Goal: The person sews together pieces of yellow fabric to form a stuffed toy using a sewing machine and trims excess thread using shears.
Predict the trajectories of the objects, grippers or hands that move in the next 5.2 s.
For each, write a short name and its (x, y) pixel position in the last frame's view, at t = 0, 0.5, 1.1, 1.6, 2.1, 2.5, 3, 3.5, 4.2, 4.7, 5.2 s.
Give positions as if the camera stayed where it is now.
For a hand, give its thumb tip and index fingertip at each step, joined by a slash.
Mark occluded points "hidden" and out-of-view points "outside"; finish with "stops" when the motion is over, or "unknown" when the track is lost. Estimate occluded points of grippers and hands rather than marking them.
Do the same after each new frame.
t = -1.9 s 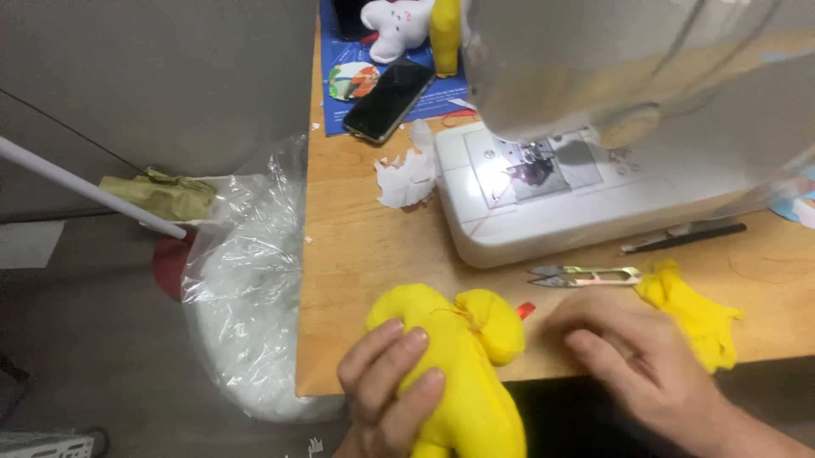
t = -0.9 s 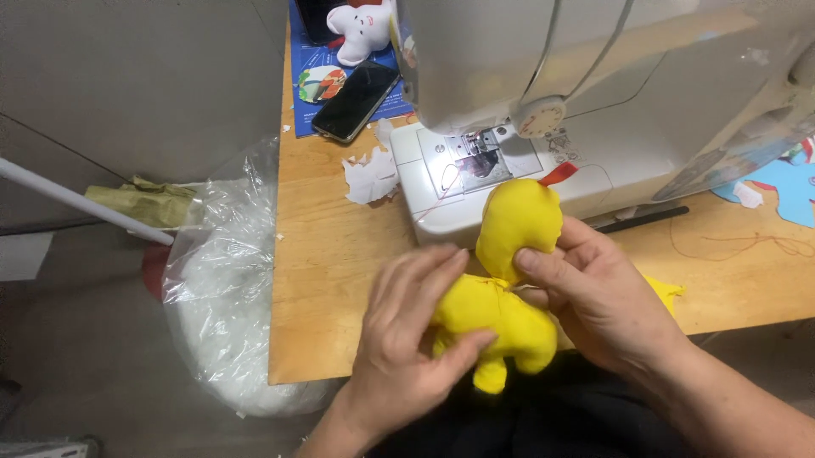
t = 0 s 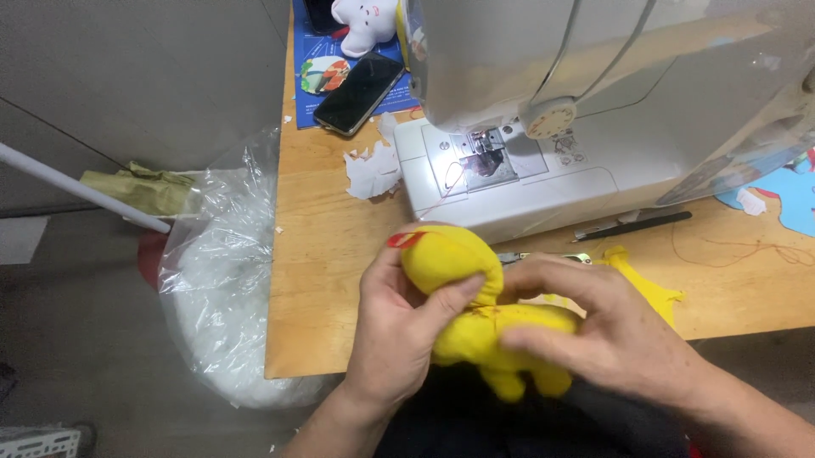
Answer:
yellow stuffed toy body: (512, 343) (516, 347) (521, 342) (537, 308) (548, 288) (555, 290) (561, 301) (536, 290) (550, 285) (573, 275) (560, 273)
yellow stuffed toy head with red ribbon loop: (452, 263) (452, 276) (453, 287) (451, 315) (509, 388) (543, 425) (554, 439) (532, 416) (526, 400) (515, 389) (507, 374)
left hand: (482, 281)/(454, 232) (479, 297)/(455, 256) (458, 304)/(476, 280) (468, 326)/(479, 299) (477, 338)/(513, 351) (531, 371)/(528, 347) (541, 386)/(529, 375) (516, 351)/(510, 338) (536, 365)/(529, 360) (522, 372)/(525, 347) (532, 353)/(539, 348)
right hand: (503, 353)/(491, 292) (512, 369)/(510, 314) (515, 360)/(512, 316) (515, 345)/(538, 344) (547, 341)/(555, 350) (556, 366)/(562, 366) (557, 389)/(559, 382) (538, 370)/(542, 365) (550, 366)/(555, 363) (559, 354)/(564, 354) (555, 361)/(557, 357)

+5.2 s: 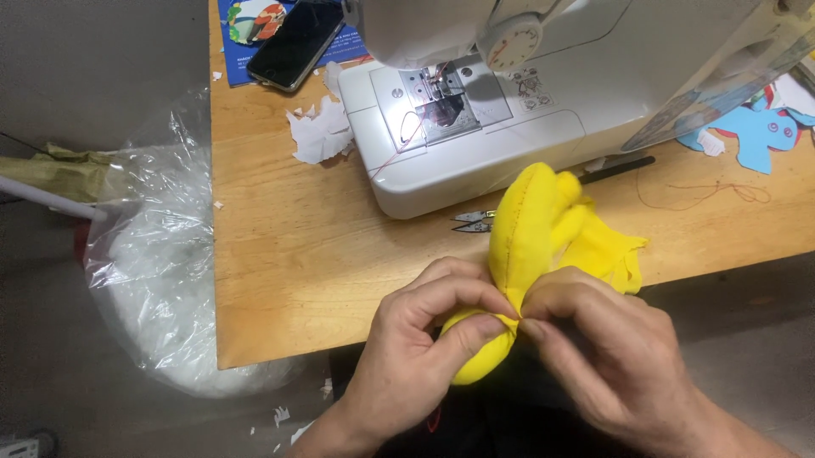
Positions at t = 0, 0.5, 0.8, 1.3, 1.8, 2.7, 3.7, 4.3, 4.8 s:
yellow stuffed toy body: (530, 232) (503, 250) (523, 230) (505, 244) (503, 281) (519, 349) (521, 456) outside (537, 437)
yellow stuffed toy head with red ribbon loop: (479, 346) (489, 371) (481, 338) (472, 342) (451, 331) (434, 350) (497, 368) (502, 373) (527, 352)
left hand: (504, 321)/(511, 315) (503, 321)/(487, 285) (494, 303)/(471, 265) (486, 303)/(471, 264) (473, 289)/(468, 245) (480, 308)/(466, 283) (515, 421)/(501, 374) (518, 419)/(495, 358) (522, 431)/(521, 401)
right hand: (529, 326)/(531, 322) (525, 322)/(528, 328) (518, 314)/(518, 312) (504, 309)/(508, 317) (497, 290)/(485, 259) (487, 317)/(488, 308) (546, 450)/(533, 400) (524, 411)/(490, 397) (538, 386)/(509, 367)

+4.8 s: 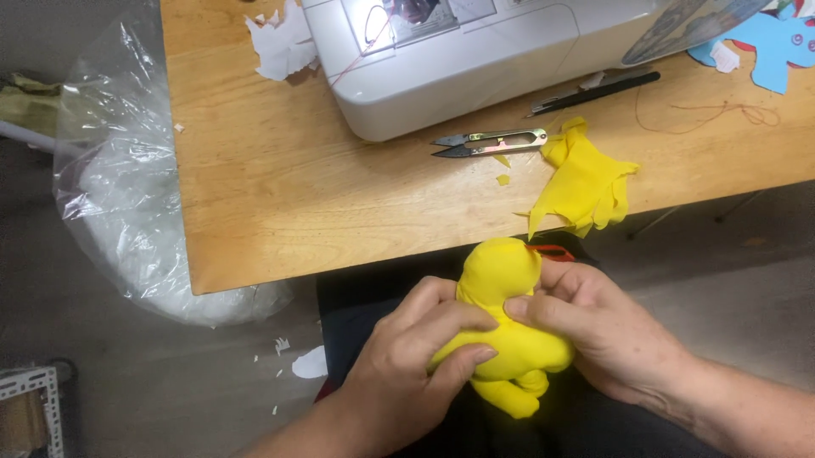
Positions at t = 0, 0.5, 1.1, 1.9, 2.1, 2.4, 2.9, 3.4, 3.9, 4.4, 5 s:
yellow stuffed toy body: (503, 352) (513, 344) (467, 249) (386, 226) (404, 210) (416, 202) (414, 195) (406, 196) (414, 210) (414, 199) (439, 193)
yellow stuffed toy head with red ribbon loop: (499, 274) (521, 268) (564, 156) (437, 171) (453, 147) (471, 132) (475, 129) (478, 130) (496, 143) (492, 120) (512, 113)
black tweezers: (599, 92) (599, 92) (599, 92) (572, 98) (607, 92) (582, 116) (568, 164) (539, 167) (533, 187) (513, 161) (525, 164)
left hand: (487, 347)/(488, 319) (492, 331)/(501, 330) (439, 246)/(390, 166) (400, 226)/(400, 184) (417, 211)/(423, 181) (420, 196)/(426, 168) (422, 204)/(434, 169) (428, 218)/(433, 166) (438, 227)/(439, 177) (459, 207)/(441, 167) (465, 184)/(453, 151)
right hand: (509, 307)/(483, 289) (517, 306)/(500, 283) (523, 212)/(506, 171) (599, 88)/(596, 80) (614, 88)/(620, 75) (620, 93)/(612, 74) (601, 151)/(560, 135) (563, 168)/(539, 137) (548, 189)/(547, 179) (533, 152)/(543, 164) (546, 158)/(556, 160)

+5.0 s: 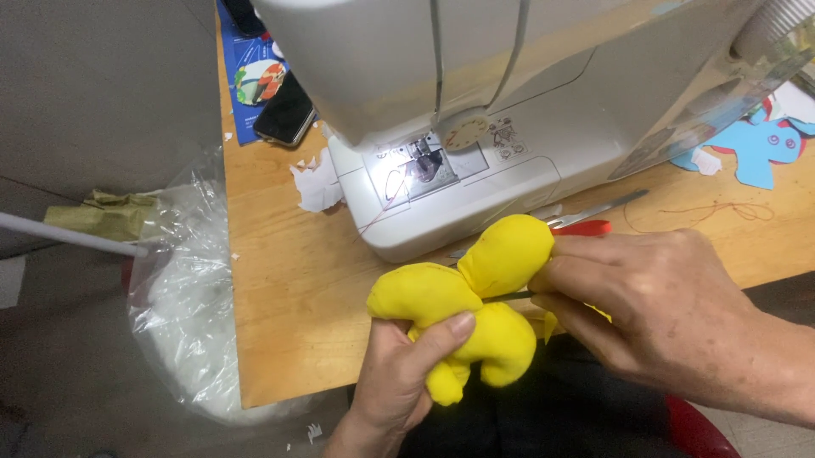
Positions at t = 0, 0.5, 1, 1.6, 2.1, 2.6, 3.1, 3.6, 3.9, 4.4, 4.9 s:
yellow stuffed toy body: (452, 324) (465, 321) (452, 314) (443, 332) (445, 337) (463, 351) (470, 349) (453, 341) (441, 341) (425, 373) (407, 350)
yellow stuffed toy head with red ribbon loop: (508, 254) (513, 260) (482, 257) (477, 271) (484, 283) (519, 298) (537, 301) (537, 318) (532, 341) (527, 365) (498, 377)
black tweezers: (525, 296) (534, 303) (547, 299) (544, 266) (619, 254) (544, 243) (573, 240) (581, 282) (559, 301) (521, 335) (489, 361)
left hand: (474, 320)/(462, 283) (479, 301)/(468, 280) (459, 289)/(441, 272) (456, 312)/(439, 291) (458, 320)/(439, 305) (478, 332)/(462, 312) (475, 341)/(469, 293) (457, 344)/(436, 271) (441, 346)/(425, 260) (412, 347)/(420, 250) (416, 383)/(399, 302)
right hand: (540, 299)/(549, 299) (549, 298)/(571, 310) (594, 305)/(564, 297) (528, 297)/(509, 276) (590, 273)/(558, 269) (516, 310)/(487, 279) (542, 318)/(515, 278) (536, 337)/(501, 301) (525, 322)/(480, 315) (484, 366)/(483, 361) (466, 386)/(460, 372)

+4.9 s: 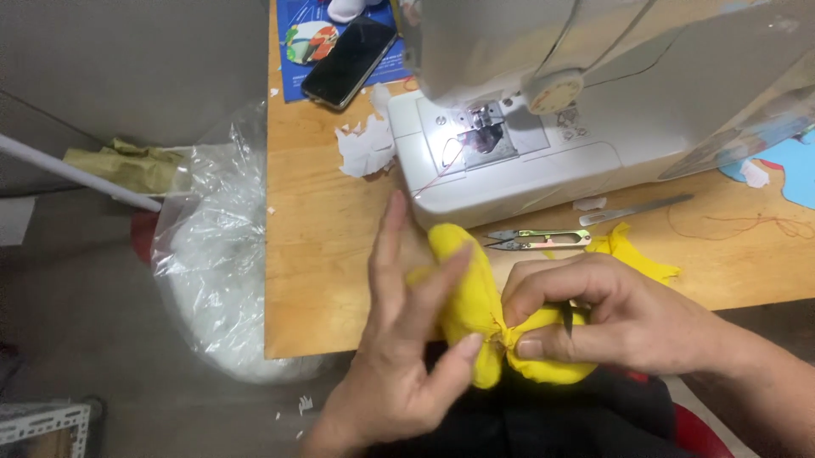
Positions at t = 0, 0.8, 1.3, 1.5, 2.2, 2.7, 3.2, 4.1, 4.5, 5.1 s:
yellow stuffed toy body: (463, 308) (479, 394) (477, 403) (476, 399) (402, 332) (389, 278) (389, 278) (372, 262) (389, 271) (429, 279)
yellow stuffed toy head with red ribbon loop: (553, 345) (576, 349) (590, 354) (597, 347) (661, 292) (548, 325) (544, 325) (541, 247) (682, 234) (726, 199)
black tweezers: (567, 317) (581, 324) (590, 328) (595, 314) (602, 282) (607, 259) (593, 305) (562, 278) (742, 237) (617, 264)
left hand: (471, 340)/(472, 255) (511, 350)/(515, 347) (511, 365)/(508, 362) (511, 357)/(506, 354) (425, 295)/(420, 303) (534, 330)/(510, 274) (512, 315)/(505, 315) (380, 292)/(378, 258) (400, 324)/(388, 300) (435, 329)/(427, 315)
right hand: (519, 350)/(512, 337) (543, 360)/(531, 348) (544, 354)/(558, 358) (548, 340)/(562, 349) (625, 281)/(599, 282) (528, 283)/(538, 276) (527, 329)/(513, 300) (531, 262)/(533, 231) (683, 240)/(702, 203) (595, 273)/(563, 245)

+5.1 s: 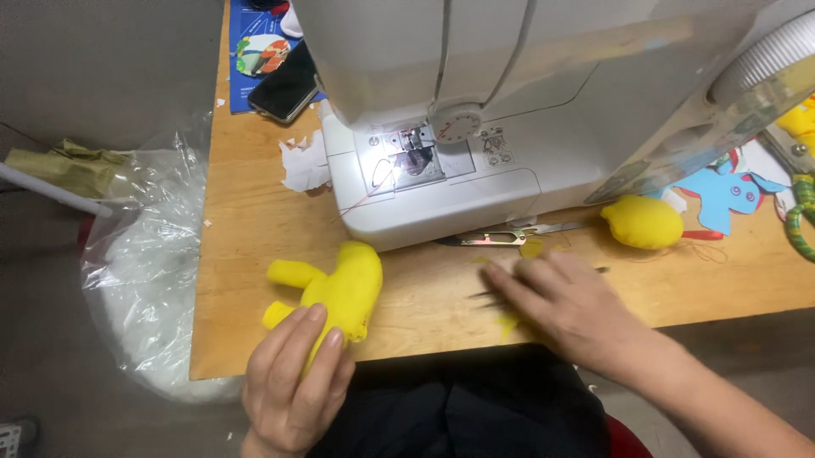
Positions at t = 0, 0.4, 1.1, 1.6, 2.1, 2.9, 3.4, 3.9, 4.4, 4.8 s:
yellow stuffed toy body: (339, 299) (349, 316) (355, 335) (399, 338) (308, 352) (385, 400) (420, 318) (424, 281) (417, 285) (414, 299)
black tweezers: (535, 285) (482, 280) (496, 283) stops
metal thread snips: (481, 238) (481, 238) (482, 241) (553, 377) (548, 397) (542, 419) (538, 378) (528, 337) (528, 332) (532, 341)
left hand: (348, 348)/(337, 335) (350, 372)/(333, 351) (361, 372)/(326, 342) (398, 388)/(369, 362) (313, 389)/(257, 384) (382, 443)/(355, 409) (408, 356)/(419, 341) (416, 315)/(431, 302) (423, 338)/(427, 315) (426, 350)/(424, 329)
right hand: (519, 293)/(488, 265) (487, 283)/(472, 258) (516, 238)/(515, 236) (606, 346)/(549, 325) (466, 398)/(452, 382) (561, 415)/(526, 387) (541, 384)/(515, 351) (531, 344)/(502, 311) (513, 341)/(501, 322) (514, 354)/(510, 331)

